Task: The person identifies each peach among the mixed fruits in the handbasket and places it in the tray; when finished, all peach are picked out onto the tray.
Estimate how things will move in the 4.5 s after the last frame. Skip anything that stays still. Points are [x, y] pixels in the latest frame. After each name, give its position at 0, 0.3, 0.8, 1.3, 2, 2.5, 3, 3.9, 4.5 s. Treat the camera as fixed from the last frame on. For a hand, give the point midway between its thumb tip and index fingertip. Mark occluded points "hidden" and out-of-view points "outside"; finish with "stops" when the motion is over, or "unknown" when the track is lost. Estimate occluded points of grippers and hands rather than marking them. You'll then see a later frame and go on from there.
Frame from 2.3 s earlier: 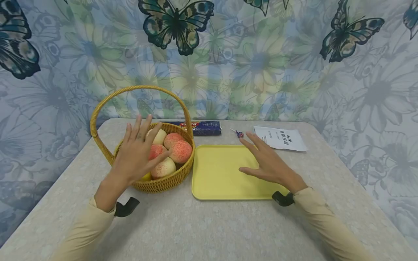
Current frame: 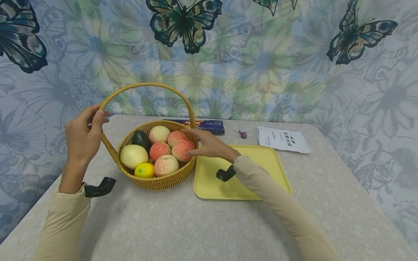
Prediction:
pink peach: [184, 151] [183, 151] [184, 151] [184, 151] [191, 142] [203, 140] [208, 140] [215, 143] [214, 148]
right hand: [178, 141] [176, 144] [176, 146] [177, 146] [183, 138] [195, 136] [200, 136] [208, 140] [208, 145]

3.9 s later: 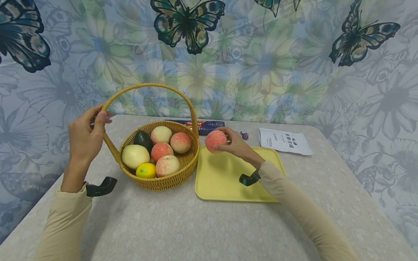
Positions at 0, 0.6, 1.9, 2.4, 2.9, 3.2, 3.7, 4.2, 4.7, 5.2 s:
pink peach: [216, 141] [215, 146] [215, 151] stops
right hand: [210, 138] [209, 144] [209, 148] [209, 148] [209, 146] [210, 138] [193, 130] [173, 140] [163, 154] [159, 163]

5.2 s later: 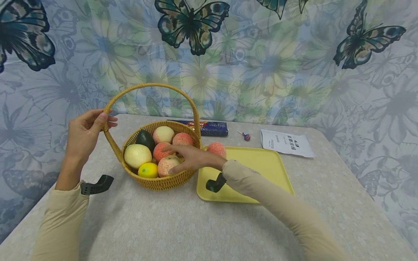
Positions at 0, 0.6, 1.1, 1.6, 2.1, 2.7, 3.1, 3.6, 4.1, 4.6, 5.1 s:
pink and cream peach: [169, 166] [170, 166] [170, 166] [170, 164] [171, 161] [172, 160] [173, 159] [176, 157] [179, 156] [185, 152] [195, 149]
right hand: [161, 161] [160, 164] [160, 163] [162, 160] [164, 157] [167, 155] [167, 155] [170, 155] [173, 153] [180, 149] [189, 146]

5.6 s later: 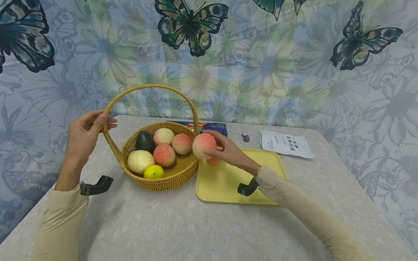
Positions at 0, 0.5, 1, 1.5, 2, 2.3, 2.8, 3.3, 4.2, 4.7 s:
pink and cream peach: [204, 146] [217, 146] [227, 144] [235, 146] [237, 149] [238, 152] [239, 155] stops
right hand: [199, 140] [211, 142] [222, 140] [227, 142] [230, 146] [231, 149] [233, 151] [234, 152] [234, 153] [234, 149]

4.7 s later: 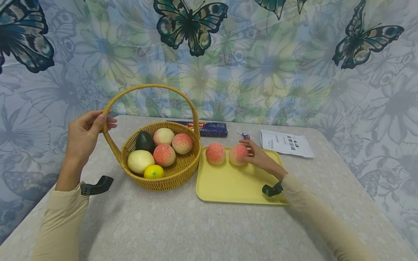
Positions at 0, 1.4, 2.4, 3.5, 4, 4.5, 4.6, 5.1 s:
right hand: [234, 149] [190, 132] [161, 137] [156, 145] [154, 149] [156, 150] stops

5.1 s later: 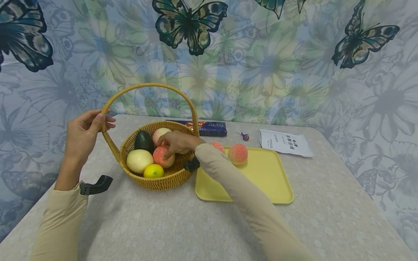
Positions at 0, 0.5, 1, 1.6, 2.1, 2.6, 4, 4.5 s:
pink peach: [164, 156] [161, 151] [164, 144] [166, 147] [172, 146] [181, 142] [202, 145] [217, 142]
right hand: [155, 151] [153, 147] [157, 139] [159, 142] [161, 140] [171, 136] [194, 139] [210, 138]

